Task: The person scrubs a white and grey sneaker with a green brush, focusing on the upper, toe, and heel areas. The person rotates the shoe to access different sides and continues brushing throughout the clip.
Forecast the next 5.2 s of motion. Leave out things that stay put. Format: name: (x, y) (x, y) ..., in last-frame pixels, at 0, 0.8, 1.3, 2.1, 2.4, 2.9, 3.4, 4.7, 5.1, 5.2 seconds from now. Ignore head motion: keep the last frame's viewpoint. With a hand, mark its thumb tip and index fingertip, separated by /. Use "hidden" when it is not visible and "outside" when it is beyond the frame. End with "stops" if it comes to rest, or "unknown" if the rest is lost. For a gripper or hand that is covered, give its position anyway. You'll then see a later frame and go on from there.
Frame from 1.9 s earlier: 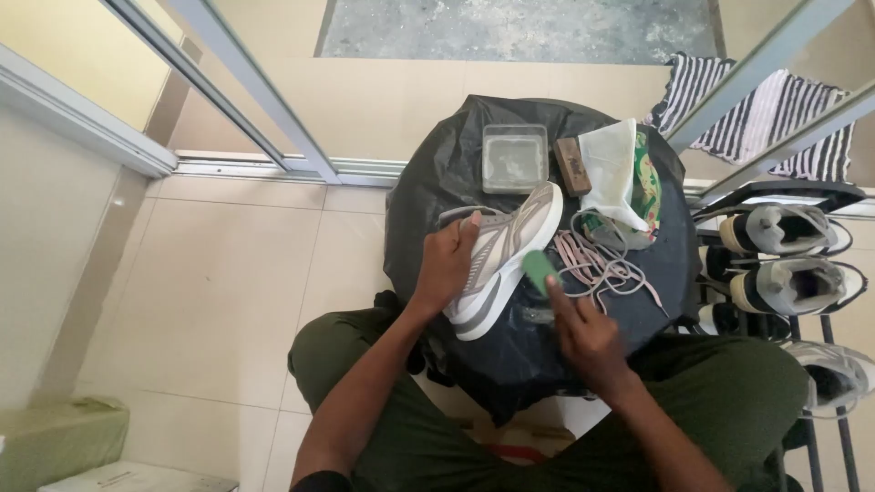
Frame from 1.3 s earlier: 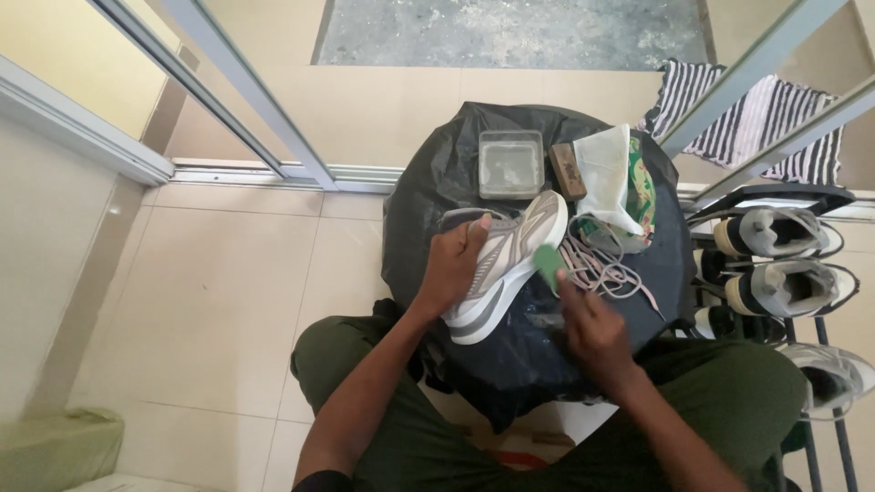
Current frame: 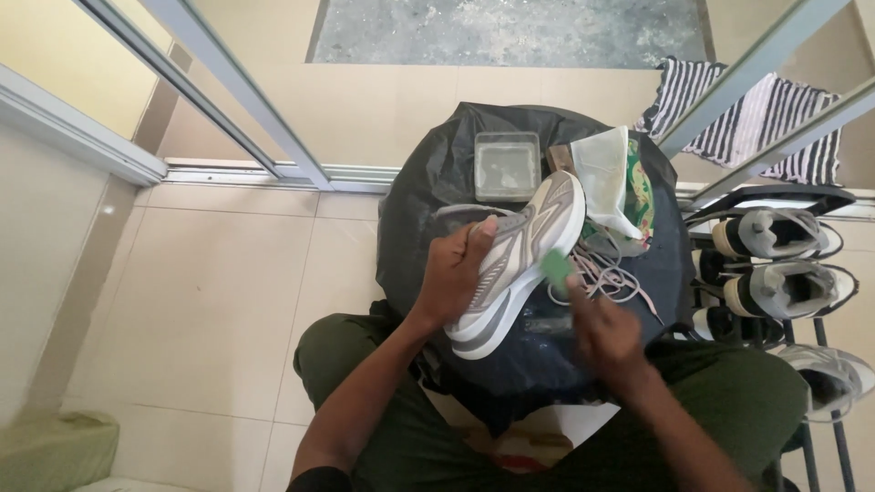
white and grey sneaker: (517, 262) (521, 262) (512, 255) (521, 243) (528, 250) (532, 244) (536, 252) (543, 258) stops
green scrub brush: (561, 277) (601, 236) (553, 259) (528, 317) (559, 283) (532, 324) (585, 261) (638, 211) (629, 227) (628, 230)
left hand: (486, 223)/(490, 260) (496, 230)/(492, 266) (477, 218)/(475, 258) (486, 213)/(484, 244) (493, 217)/(492, 256) (494, 211)/(495, 249) (495, 215)/(498, 252) (505, 225)/(490, 266) stops
right hand: (578, 309)/(566, 283) (614, 273)/(604, 240) (574, 293)/(558, 269) (544, 342)/(537, 317) (578, 308)/(562, 290) (565, 347)/(535, 324) (599, 289)/(586, 263) (646, 250)/(647, 218) (648, 254)/(641, 230) (644, 255)/(638, 232)

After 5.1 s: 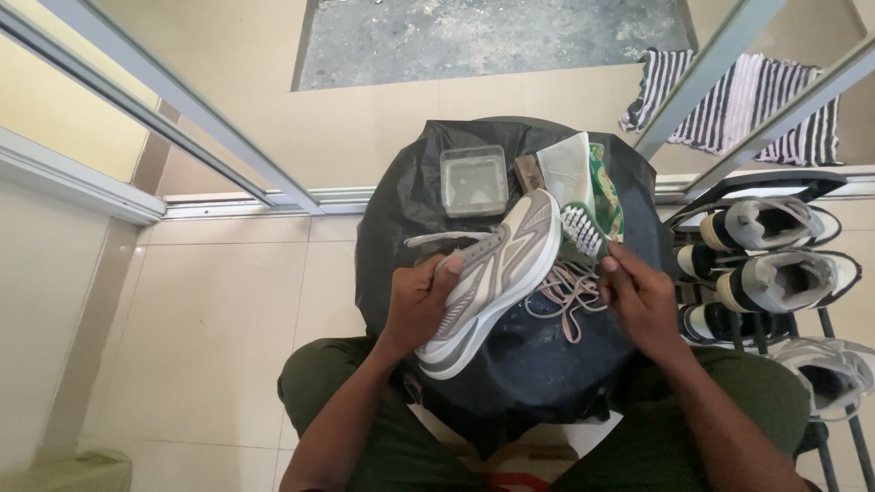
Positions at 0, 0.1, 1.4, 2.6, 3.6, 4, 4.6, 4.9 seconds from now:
white and grey sneaker: (495, 283) (494, 283) (468, 264) (474, 265) (496, 307) (497, 310) (494, 313) (486, 303)
green scrub brush: (591, 238) (589, 241) (483, 375) (498, 347) (602, 248) (600, 294) (595, 288) (574, 275)
left hand: (454, 255)/(443, 293) (457, 256)/(446, 295) (439, 248)/(433, 282) (441, 245)/(446, 284) (461, 311)/(439, 331) (452, 302)/(431, 324) (459, 305)/(439, 324) (458, 295)/(447, 319)
right hand: (611, 264)/(603, 241) (607, 266)/(600, 242) (511, 387)/(494, 368) (523, 361)/(500, 347) (630, 268)/(618, 246) (614, 305)/(612, 284) (615, 302)/(610, 280) (608, 292)/(585, 275)

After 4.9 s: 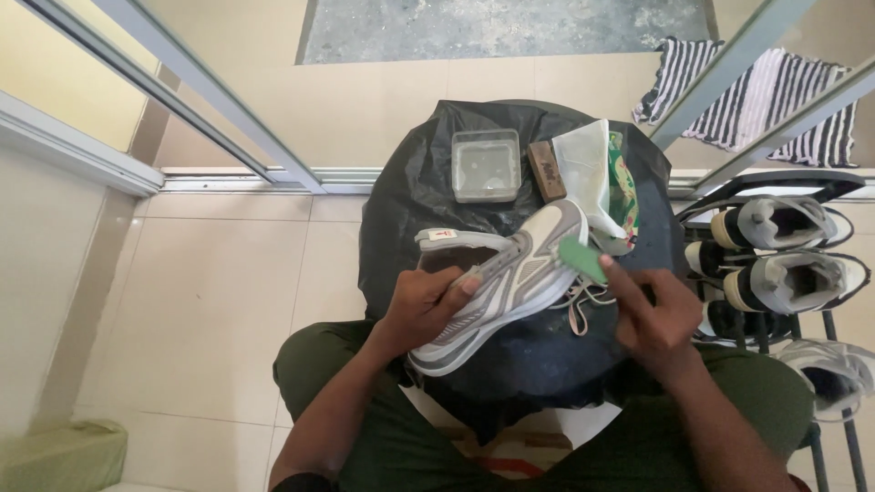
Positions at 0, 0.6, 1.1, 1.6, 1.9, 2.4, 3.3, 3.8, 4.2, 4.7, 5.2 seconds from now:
white and grey sneaker: (500, 288) (495, 282) (494, 283) (494, 287) (491, 280) (490, 288) (493, 294) (490, 297) (499, 302) (477, 298) (495, 305)
green scrub brush: (591, 264) (582, 256) (574, 260) (560, 272) (577, 257) (581, 256) (565, 281) (559, 284) (612, 241) (633, 245) (615, 271)
left hand: (473, 279)/(459, 303) (479, 280)/(469, 300) (484, 280)/(473, 300) (490, 283)/(479, 299) (495, 292)/(484, 305) (501, 303)/(487, 317) (513, 315)/(500, 328) (508, 314)/(496, 329) (495, 294)/(482, 315) (485, 303)/(479, 315) (544, 350)/(520, 342)
right hand: (626, 283)/(603, 264) (611, 282)/(592, 259) (606, 283)/(584, 260) (599, 294)/(572, 273) (609, 275)/(592, 256) (605, 271)/(594, 263) (581, 297)/(576, 292) (580, 302)/(571, 295) (628, 259)/(631, 245) (641, 265)/(649, 251) (620, 291)/(624, 273)

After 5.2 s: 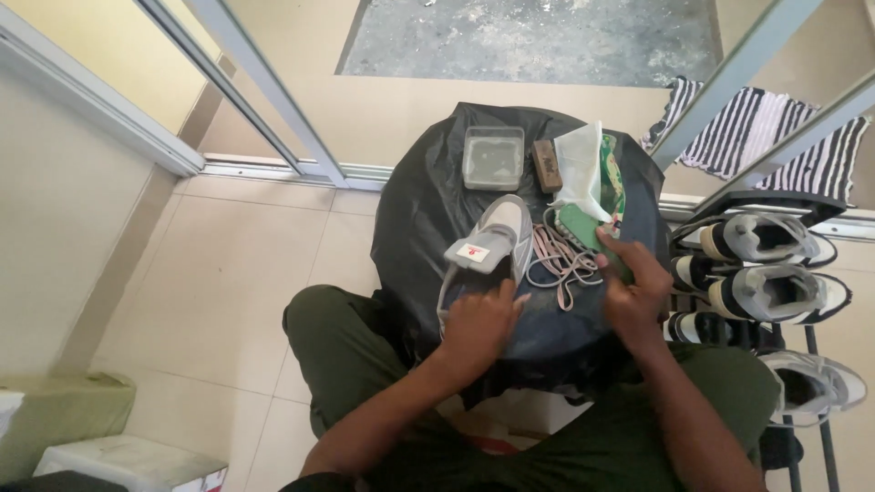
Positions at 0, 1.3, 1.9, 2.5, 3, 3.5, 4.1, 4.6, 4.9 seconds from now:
white and grey sneaker: (487, 264) (499, 266) (500, 221) (501, 212) (518, 228) (513, 235) (491, 253) (490, 256) (489, 242)
green scrub brush: (589, 234) (592, 251) (576, 207) (579, 203) (620, 184) (623, 191) (557, 211) (569, 193) (528, 242)
left hand: (525, 304)/(506, 299) (517, 241)/(491, 247) (508, 178)/(509, 175) (511, 203)/(521, 129) (512, 253)/(535, 218) (545, 242)/(538, 240) (478, 221)/(458, 226) (475, 218)/(476, 233) (472, 209)/(477, 222)
right hand: (593, 252)/(597, 235) (609, 266)/(610, 246) (593, 226)/(598, 209) (595, 221)/(600, 205) (635, 202)/(645, 185) (635, 204)/(644, 197) (572, 234)/(574, 211) (585, 211)/(580, 211) (555, 248)/(544, 253)

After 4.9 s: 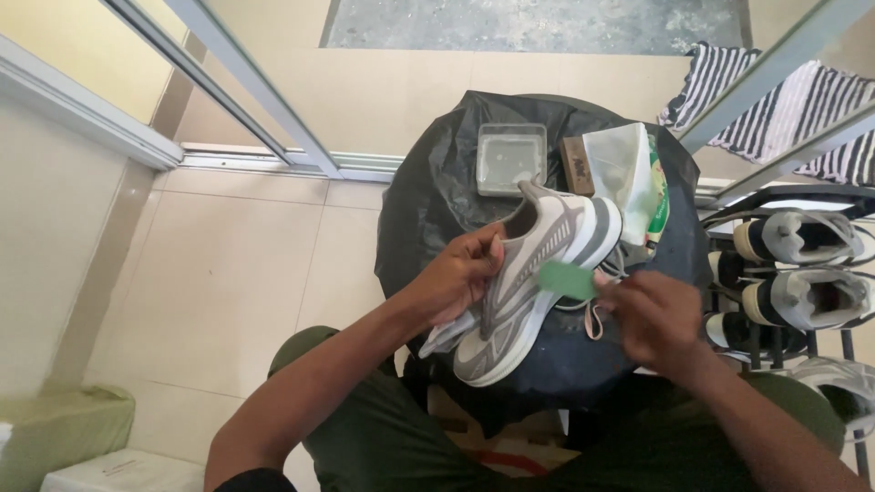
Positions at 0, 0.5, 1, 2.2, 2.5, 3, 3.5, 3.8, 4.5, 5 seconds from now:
white and grey sneaker: (530, 283) (536, 279) (539, 271) (531, 267) (539, 248) (535, 272) (535, 272) (528, 293) (521, 271) (520, 275)
green scrub brush: (577, 283) (582, 288) (627, 251) (530, 335) (553, 307) (563, 303) (585, 275) (600, 254) (529, 328) (576, 283)
left hand: (510, 244)/(516, 258) (511, 243)/(506, 259) (506, 246)/(521, 208) (504, 236)/(485, 253) (508, 239)/(489, 252) (498, 229)/(505, 247) (515, 241)/(517, 259) (534, 263)/(524, 277) (513, 239)/(496, 254) (507, 232)/(502, 250)
right hand: (612, 292)/(598, 298) (618, 298)/(601, 296) (644, 275)/(646, 275) (560, 355)/(545, 335) (590, 319)/(572, 302) (592, 325)/(575, 320) (619, 293)/(598, 280) (612, 281)/(612, 266) (546, 351)/(540, 335) (594, 311)/(590, 296)

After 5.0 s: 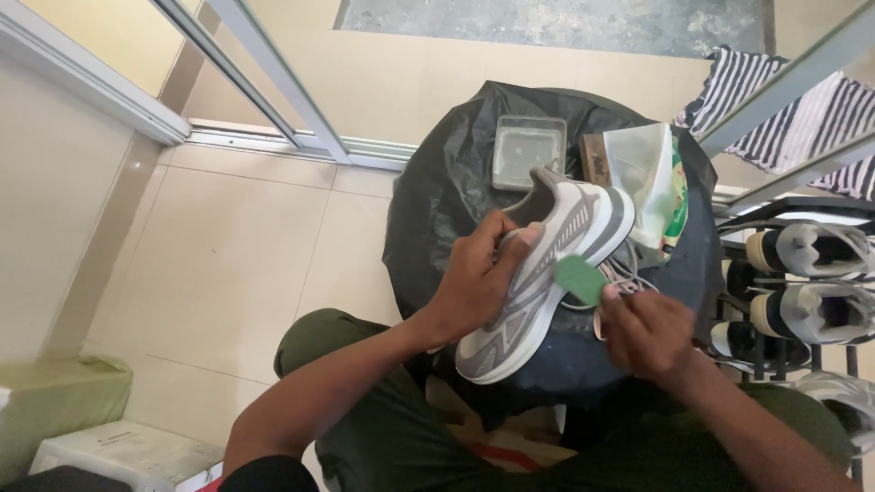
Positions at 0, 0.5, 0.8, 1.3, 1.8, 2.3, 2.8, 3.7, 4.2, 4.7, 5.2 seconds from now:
white and grey sneaker: (537, 275) (532, 252) (529, 250) (522, 241) (506, 223) (507, 224) (515, 238) (521, 238) (507, 227) (542, 253) (540, 239)
green scrub brush: (589, 284) (555, 307) (560, 315) (585, 273) (543, 334) (559, 317) (570, 294) (568, 277) (600, 262) (587, 271) (567, 276)
left hand: (527, 230)/(519, 248) (506, 214)/(504, 234) (498, 205)/(498, 229) (490, 200)/(490, 226) (472, 189)/(475, 213) (472, 189)/(475, 212) (480, 196)/(480, 222) (487, 197)/(489, 221) (475, 191)/(473, 217) (518, 212)/(517, 236) (501, 204)/(506, 230)
right hand: (607, 313)/(604, 298) (580, 334)/(583, 327) (580, 339)/(578, 331) (608, 299)/(603, 287) (569, 347)/(566, 343) (586, 336)/(578, 325) (597, 317)/(587, 305) (588, 309)/(580, 295) (612, 294)/(609, 280) (597, 305)/(601, 279) (576, 316)/(577, 292)

